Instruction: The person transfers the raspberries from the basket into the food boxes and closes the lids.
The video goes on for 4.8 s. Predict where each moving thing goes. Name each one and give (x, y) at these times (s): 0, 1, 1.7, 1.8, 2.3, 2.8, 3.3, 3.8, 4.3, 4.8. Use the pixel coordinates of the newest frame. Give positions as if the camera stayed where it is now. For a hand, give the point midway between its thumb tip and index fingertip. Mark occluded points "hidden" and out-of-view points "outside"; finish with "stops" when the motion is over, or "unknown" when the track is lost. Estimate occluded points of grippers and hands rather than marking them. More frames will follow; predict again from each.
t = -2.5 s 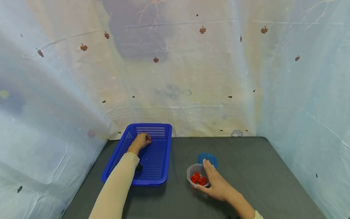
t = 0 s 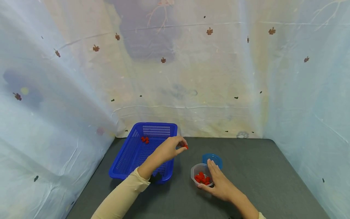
red raspberry: (186, 147) (201, 167) hidden hidden hidden hidden hidden hidden hidden hidden
left hand: (185, 150) (200, 169) (195, 159) (193, 156) (182, 143) (169, 133) (161, 131) (151, 132) (147, 134) (145, 139)

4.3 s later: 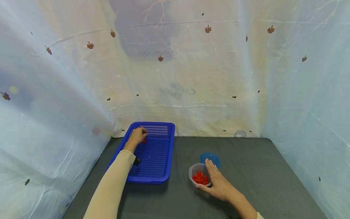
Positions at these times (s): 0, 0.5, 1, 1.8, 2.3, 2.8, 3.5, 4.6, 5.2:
red raspberry: (144, 141) (144, 141) (144, 141) (145, 142) (145, 141) (146, 139) (152, 135) (168, 136) (180, 143)
left hand: (144, 134) (142, 139) (142, 142) (142, 143) (143, 142) (144, 140) (150, 137) (167, 137) (178, 146)

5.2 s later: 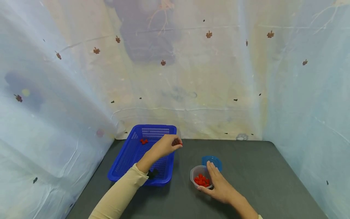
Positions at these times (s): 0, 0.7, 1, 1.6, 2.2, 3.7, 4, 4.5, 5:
red raspberry: (181, 144) (195, 158) (199, 164) hidden hidden hidden hidden hidden hidden
left hand: (180, 147) (194, 162) (198, 167) (195, 159) (179, 141) (144, 137) (142, 139) (142, 142) (142, 144)

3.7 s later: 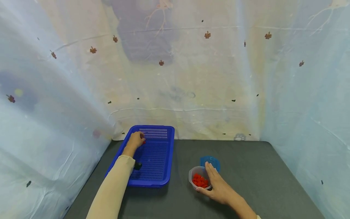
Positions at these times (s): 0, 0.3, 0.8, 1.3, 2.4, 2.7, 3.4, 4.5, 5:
red raspberry: hidden hidden hidden hidden (142, 143) (142, 143) (148, 139) (164, 139) (174, 143)
left hand: (141, 138) (140, 140) (140, 143) (139, 144) (137, 146) (138, 146) (146, 141) (162, 141) (172, 145)

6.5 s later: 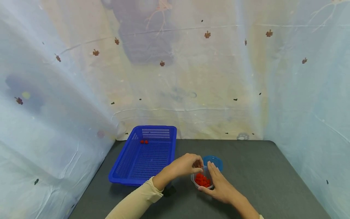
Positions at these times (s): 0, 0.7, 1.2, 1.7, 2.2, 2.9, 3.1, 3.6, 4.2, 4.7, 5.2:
left hand: (200, 171) (192, 159) (180, 146) (164, 139) (154, 136) (146, 136) (145, 138) (145, 140) (144, 141) (144, 143) (143, 144)

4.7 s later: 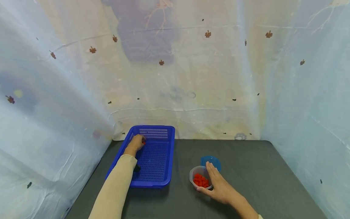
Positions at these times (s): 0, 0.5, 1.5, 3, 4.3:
red raspberry: (144, 142) (144, 142) (148, 140) (174, 141) (200, 164)
left hand: (141, 143) (140, 144) (145, 142) (173, 144) (197, 167)

